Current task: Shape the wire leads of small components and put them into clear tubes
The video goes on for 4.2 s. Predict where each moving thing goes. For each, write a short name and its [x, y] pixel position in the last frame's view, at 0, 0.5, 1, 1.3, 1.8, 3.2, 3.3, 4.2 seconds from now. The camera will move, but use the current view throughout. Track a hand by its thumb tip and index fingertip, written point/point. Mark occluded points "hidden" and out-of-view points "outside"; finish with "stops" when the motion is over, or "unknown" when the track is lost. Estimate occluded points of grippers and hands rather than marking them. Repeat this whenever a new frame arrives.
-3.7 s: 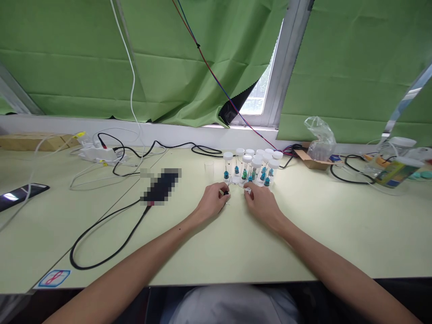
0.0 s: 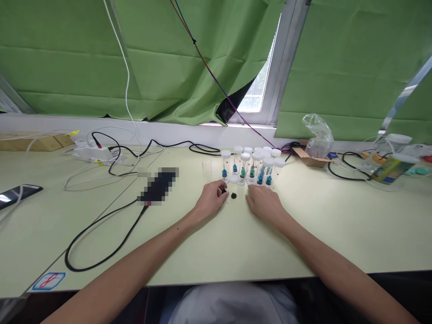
capped clear tube with green component: [244, 168] [242, 168] [230, 169] stops
right hand: [251, 195]/[252, 196] [245, 195]/[241, 186] [238, 195]/[233, 191] [240, 192]/[238, 191] [243, 192]/[247, 192] [237, 182]/[241, 177] [238, 182]/[242, 179] [243, 186]/[250, 185]

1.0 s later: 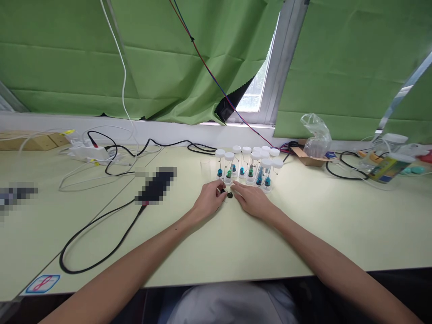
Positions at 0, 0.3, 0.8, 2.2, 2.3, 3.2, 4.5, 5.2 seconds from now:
right hand: [237, 194]/[231, 191] [239, 192]/[237, 190] [242, 192]/[245, 191] [236, 182]/[240, 177] [237, 182]/[241, 178] [242, 186]/[249, 184] [243, 180]/[242, 175] [246, 196]/[242, 191]

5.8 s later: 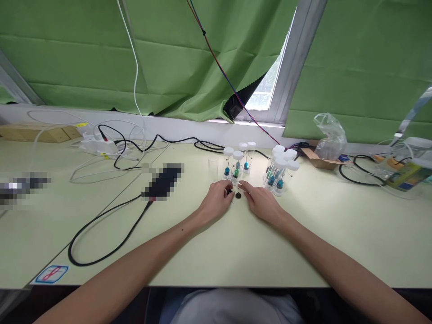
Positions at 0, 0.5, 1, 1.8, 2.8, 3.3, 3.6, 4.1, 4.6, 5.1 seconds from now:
small black component with wire leads: [229, 191] [228, 190] [228, 191] [229, 191] [237, 189] [239, 188] stops
left hand: [234, 192]/[234, 192] [234, 192]/[234, 192] [233, 192]/[234, 192] [233, 193]/[233, 195] [245, 191]/[240, 193] stops
right hand: [246, 192]/[239, 185] [244, 193]/[237, 186] [240, 189]/[235, 189] [242, 185]/[242, 188] [239, 181]/[242, 189] stops

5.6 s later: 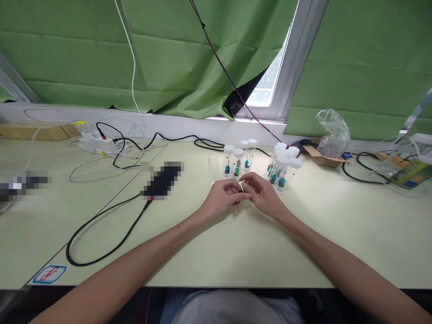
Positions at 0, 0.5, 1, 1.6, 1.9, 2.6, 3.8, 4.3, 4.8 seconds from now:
left hand: [252, 195]/[242, 197] [253, 197]/[243, 199] [254, 199]/[246, 199] [254, 197]/[248, 197] [255, 196]/[247, 197] [249, 184]/[239, 190] [248, 188]/[238, 193] [249, 186]/[239, 191] [252, 192]/[242, 196]
right hand: [243, 185]/[240, 184] [243, 188]/[239, 183] [241, 189]/[238, 183] [242, 186]/[239, 182] [243, 182]/[240, 182] [236, 202]/[238, 207] [245, 198]/[243, 204] [249, 183]/[250, 185] [253, 178]/[248, 179]

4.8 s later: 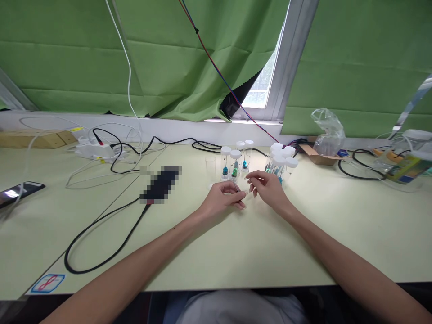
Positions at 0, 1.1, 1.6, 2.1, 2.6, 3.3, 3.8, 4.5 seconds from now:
left hand: [250, 192]/[241, 197] [253, 199]/[244, 200] [253, 201]/[245, 203] [253, 202]/[246, 203] [253, 202]/[246, 203] [252, 201]/[244, 199] [251, 198]/[242, 197] [250, 196]/[239, 196]
right hand: [251, 179]/[246, 180] [249, 173]/[249, 183] [243, 179]/[248, 191] [242, 181]/[248, 194] [242, 183]/[247, 195] [241, 182]/[245, 194] [243, 181]/[245, 192] [245, 180]/[244, 185]

